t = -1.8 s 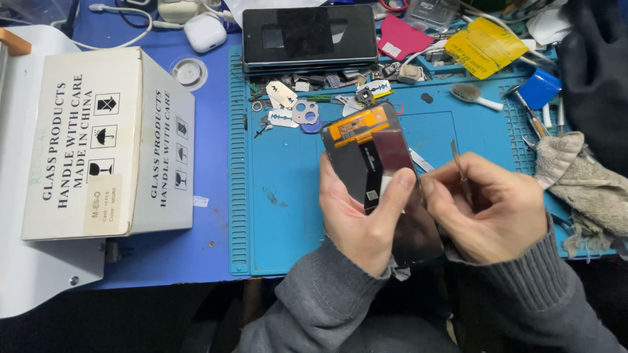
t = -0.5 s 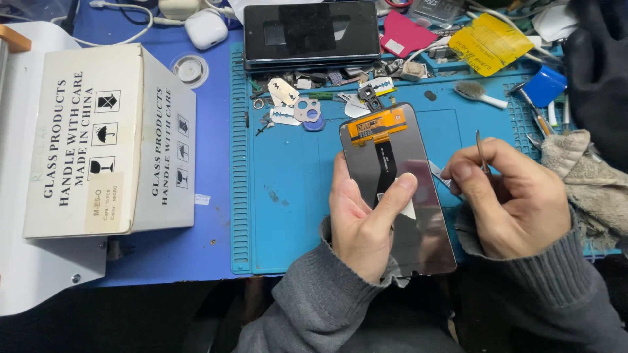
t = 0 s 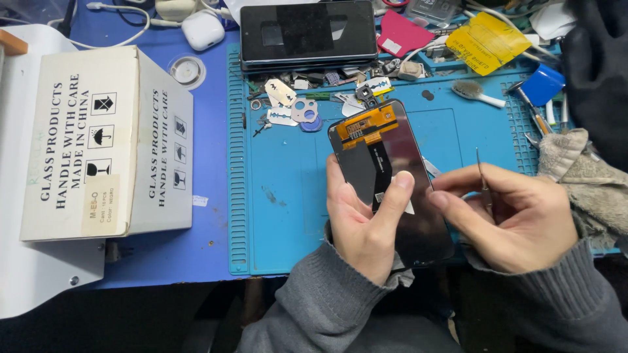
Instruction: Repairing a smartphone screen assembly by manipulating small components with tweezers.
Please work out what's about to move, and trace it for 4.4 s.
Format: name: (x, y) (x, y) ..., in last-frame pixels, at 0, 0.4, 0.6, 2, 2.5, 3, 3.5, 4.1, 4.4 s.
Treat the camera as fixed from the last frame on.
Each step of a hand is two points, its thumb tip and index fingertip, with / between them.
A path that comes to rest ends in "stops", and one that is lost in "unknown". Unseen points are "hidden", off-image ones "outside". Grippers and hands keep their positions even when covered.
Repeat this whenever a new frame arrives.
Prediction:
phone screen assembly with orange flex cable: (391, 185) (394, 195) (389, 198) (390, 202) (387, 195) (394, 199) (389, 200) (396, 206) (392, 206)
thin metal blade tool: (485, 186) (484, 192) (476, 188) (462, 171) (462, 176) (470, 170) (465, 182) (461, 166) (455, 159)
left hand: (406, 171)/(380, 136) (403, 155)/(379, 129) (397, 158)/(373, 133) (401, 160)/(375, 138) (396, 156)/(370, 136) (408, 160)/(381, 139) (400, 158)/(375, 140) (404, 165)/(380, 145) (403, 164)/(380, 144)
right hand: (436, 197)/(436, 187) (438, 202)/(436, 194) (436, 195)/(431, 192) (430, 178)/(428, 190) (428, 180)/(428, 192) (435, 175)/(434, 188) (430, 188)/(430, 200) (434, 175)/(428, 184) (424, 169)/(423, 182)

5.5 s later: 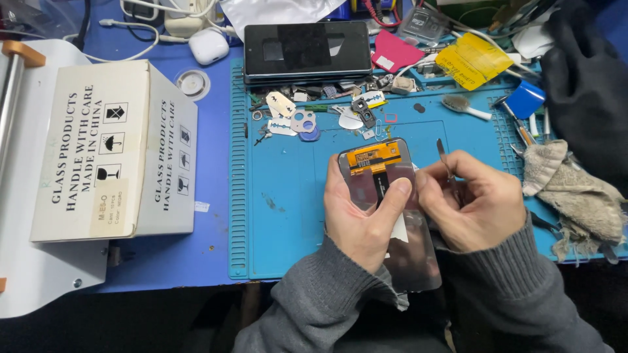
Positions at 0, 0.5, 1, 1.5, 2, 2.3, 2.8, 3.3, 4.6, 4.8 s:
thin metal blade tool: (449, 174) (448, 170) (448, 167) (479, 167) (467, 173) (462, 175) (459, 176) (446, 171) (445, 167) (441, 167)
right hand: (422, 177)/(426, 191) (421, 175)/(425, 190) (423, 175)/(423, 185) (449, 160)/(437, 163) (427, 177)/(423, 174) (425, 176)/(424, 177) (427, 178)/(424, 178) (440, 182)/(437, 184) stops

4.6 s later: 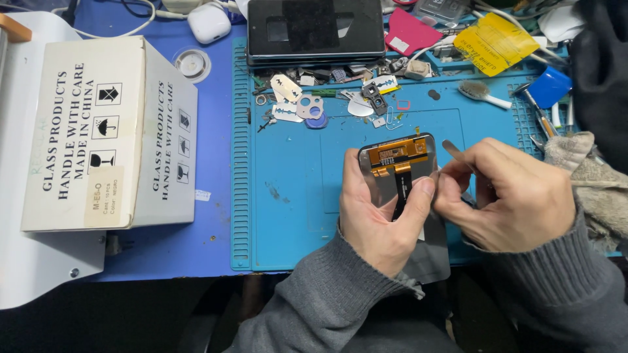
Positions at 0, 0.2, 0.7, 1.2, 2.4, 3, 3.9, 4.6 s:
thin metal blade tool: (462, 162) (458, 162) (488, 156) (489, 177) (475, 156) (477, 159) (472, 170) (475, 157)
left hand: (431, 181)/(402, 157) (432, 179)/(401, 160) (426, 178)/(395, 152) (427, 176)/(400, 151) (423, 177)/(402, 149) (427, 178)/(406, 154) (417, 175)/(396, 148) (426, 179)/(402, 151)
right hand: (449, 174)/(455, 179) (453, 173)/(456, 179) (491, 167)/(481, 181) (447, 182)/(446, 185) (443, 159)/(443, 168) (441, 160)/(441, 171) (437, 173)/(440, 188) (444, 159)/(444, 174)

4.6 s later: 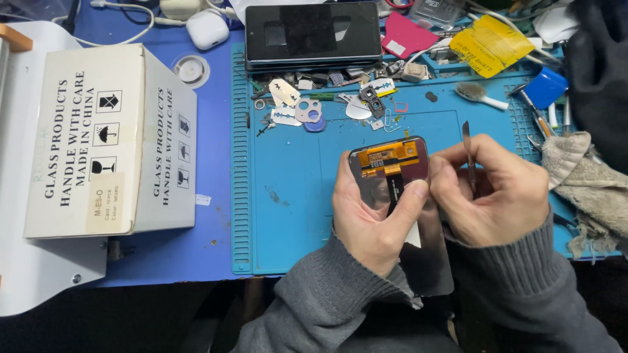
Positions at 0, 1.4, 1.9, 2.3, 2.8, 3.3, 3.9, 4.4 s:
thin metal blade tool: (470, 159) (472, 173) (489, 165) (484, 165) (487, 178) (483, 166) (483, 157) (482, 160)
right hand: (440, 161)/(440, 176) (440, 170)/(443, 185) (442, 162)/(439, 161) (441, 165)/(442, 175) (440, 180)/(443, 188) (441, 163)/(443, 177) (445, 152)/(446, 169) (447, 156)/(444, 169)

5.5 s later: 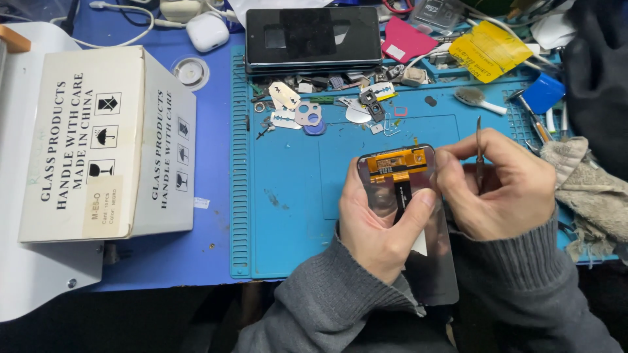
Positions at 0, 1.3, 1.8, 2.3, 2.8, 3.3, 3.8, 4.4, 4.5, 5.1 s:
thin metal blade tool: (480, 155) (478, 156) (476, 164) (478, 168) (482, 161) (488, 156) (530, 148) (496, 167) (498, 164) (496, 182)
left hand: (428, 189)/(408, 162) (430, 193)/(409, 160) (424, 191)/(407, 159) (426, 189)/(406, 157) (428, 193)/(409, 164) (436, 197)/(416, 173) (435, 198)/(414, 170) (427, 188)/(410, 153) (426, 187)/(409, 151) (436, 195)/(413, 165)
right hand: (444, 150)/(446, 166) (440, 151)/(444, 169) (440, 163)/(443, 179) (440, 168)/(446, 185) (442, 161)/(446, 175) (449, 154)/(451, 168) (491, 139)/(478, 136) (470, 161)/(451, 165) (470, 158)/(454, 165) (448, 189)/(445, 180)

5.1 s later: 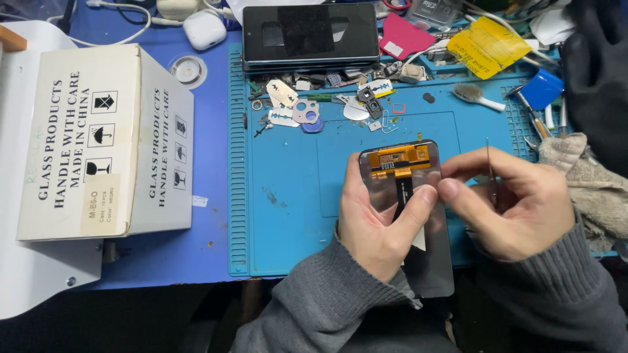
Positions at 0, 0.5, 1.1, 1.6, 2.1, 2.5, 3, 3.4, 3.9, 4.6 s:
phone screen assembly with orange flex cable: (407, 220) (412, 225) (402, 237) stops
thin metal blade tool: (492, 176) (494, 180) (492, 157) (488, 161) (458, 156) (450, 154) (479, 160) (505, 152) (499, 172) (458, 157)
left hand: (431, 188)/(408, 159) (423, 186)/(415, 174) (420, 191)/(416, 178) (425, 195)/(420, 183) (426, 194)/(424, 185) (424, 195)/(420, 181) stops
right hand: (443, 183)/(441, 174) (451, 187)/(451, 188) (443, 165)/(444, 166) (444, 171)/(441, 170) (456, 176)/(465, 182) (447, 170)/(460, 173) (465, 172)/(457, 176) (485, 156)/(489, 179) (449, 168)/(447, 166) (457, 170)/(451, 171)

